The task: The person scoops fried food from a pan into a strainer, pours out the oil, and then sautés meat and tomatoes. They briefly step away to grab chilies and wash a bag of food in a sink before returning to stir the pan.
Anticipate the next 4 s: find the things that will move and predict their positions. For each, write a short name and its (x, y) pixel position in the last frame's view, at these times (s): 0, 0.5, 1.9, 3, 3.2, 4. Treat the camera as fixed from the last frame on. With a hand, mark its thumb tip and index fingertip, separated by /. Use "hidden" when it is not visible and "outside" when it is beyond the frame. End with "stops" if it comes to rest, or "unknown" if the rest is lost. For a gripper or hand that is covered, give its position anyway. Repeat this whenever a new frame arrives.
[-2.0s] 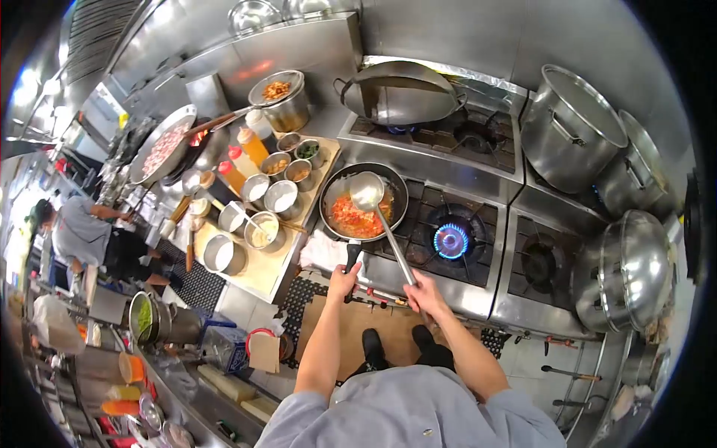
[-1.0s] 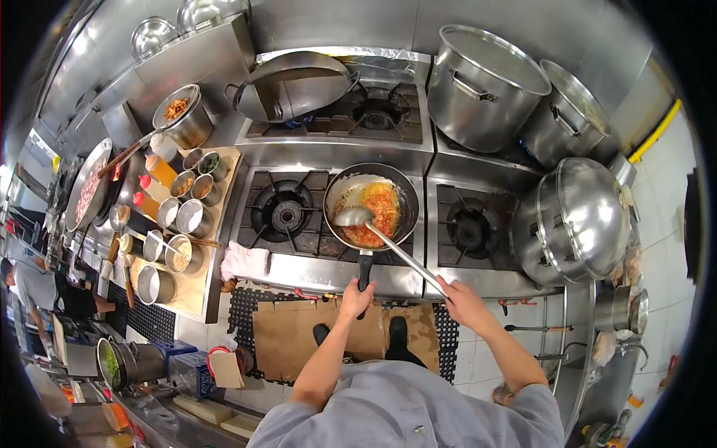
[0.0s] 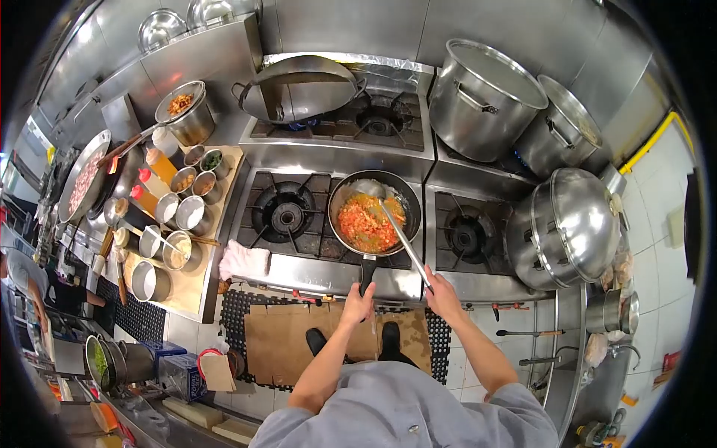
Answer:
long steel ladle: (401, 234) (400, 255) (403, 277) (399, 260) (405, 278) (405, 263)
right hand: (427, 292)/(428, 267) (433, 321)/(434, 297) (438, 340)/(440, 313) (441, 317)/(438, 291) (442, 330)/(441, 304) (444, 326)/(443, 302)

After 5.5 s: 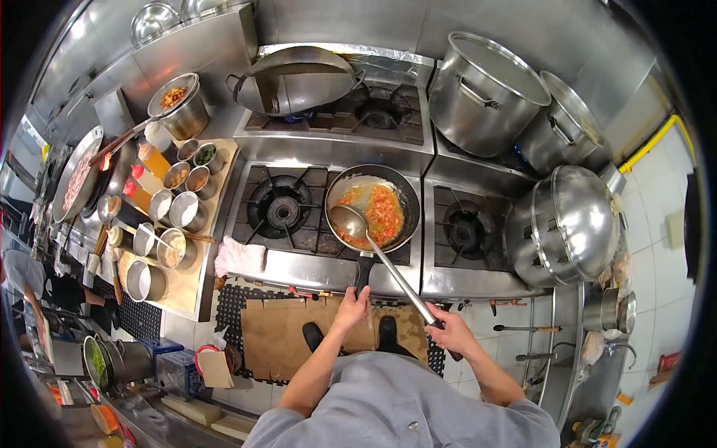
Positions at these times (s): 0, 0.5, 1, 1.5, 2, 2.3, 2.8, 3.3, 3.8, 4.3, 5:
long steel ladle: (390, 267) (407, 262) (407, 236) (396, 254) (403, 277) (407, 247) (393, 273) (420, 251) (411, 254) (402, 269) (402, 274)
right hand: (428, 331)/(427, 306) (438, 334)/(440, 309) (435, 298)/(435, 274) (430, 316)/(430, 291) (433, 347)/(436, 321) (434, 308)/(433, 283) (432, 335)/(431, 307) (444, 313)/(445, 289) (446, 318)/(445, 294) (429, 336)/(434, 312) (440, 335)/(441, 309)

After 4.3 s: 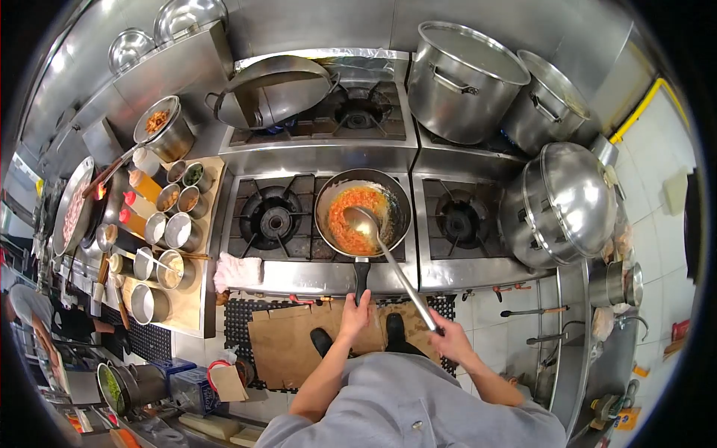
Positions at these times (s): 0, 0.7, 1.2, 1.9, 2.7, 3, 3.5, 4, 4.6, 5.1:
long steel ladle: (395, 267) (395, 272) (415, 261) (390, 254) (395, 240) (383, 249) (402, 249) (397, 270) (389, 273) (416, 235)
right hand: (430, 331)/(433, 307) (440, 329)/(438, 303) (444, 318)/(444, 296) (425, 315)/(424, 294) (442, 297)/(435, 275) (434, 299)/(426, 275) (450, 301)/(443, 279) (430, 334)/(432, 309) (437, 332)/(434, 305) (448, 290)/(446, 268)

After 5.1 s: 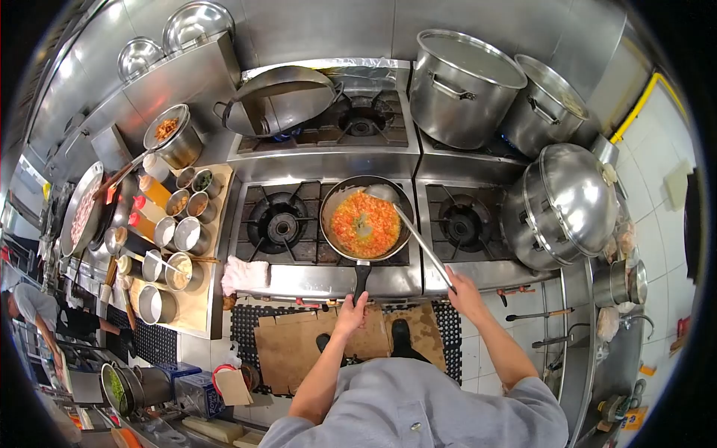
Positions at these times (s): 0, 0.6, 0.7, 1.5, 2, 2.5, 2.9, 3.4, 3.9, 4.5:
long steel ladle: (418, 237) (407, 232) (400, 240) (392, 263) (393, 269) (409, 270) (396, 273) (429, 238) (411, 234) (415, 279)
right hand: (451, 291)/(448, 269) (435, 289)/(435, 266) (434, 292)/(432, 269) (431, 321)/(431, 299) (431, 321)/(432, 296) (441, 322)/(440, 300) (443, 320)/(438, 296) (469, 288)/(463, 265) (439, 290)/(439, 267) (466, 325)/(459, 300)

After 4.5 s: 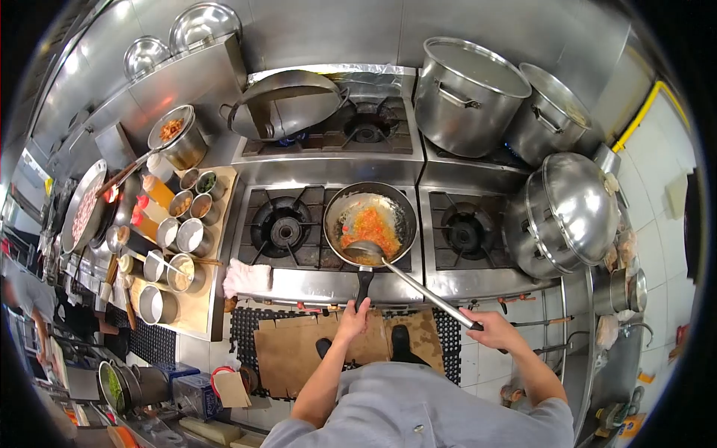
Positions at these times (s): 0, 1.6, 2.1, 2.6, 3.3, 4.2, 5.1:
long steel ladle: (418, 286) hidden hidden hidden (407, 271) (399, 244) (397, 252)

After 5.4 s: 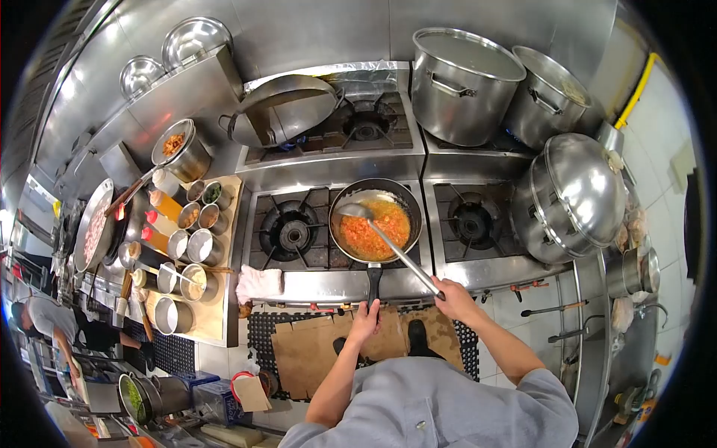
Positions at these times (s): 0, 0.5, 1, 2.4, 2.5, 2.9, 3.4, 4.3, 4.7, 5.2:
long steel ladle: (395, 249) (408, 247) (422, 253) (419, 243) (422, 242) (406, 235) (399, 275) (422, 249) (411, 275) (408, 263)
right hand: (439, 297)/(434, 276) (448, 303)/(445, 280) (457, 311)/(457, 291) (454, 303)/(452, 281) (448, 302)/(448, 281) (435, 291)/(435, 270) (446, 328)/(442, 306) (458, 307)/(457, 284) (445, 333)/(446, 310) (455, 319)/(450, 296)

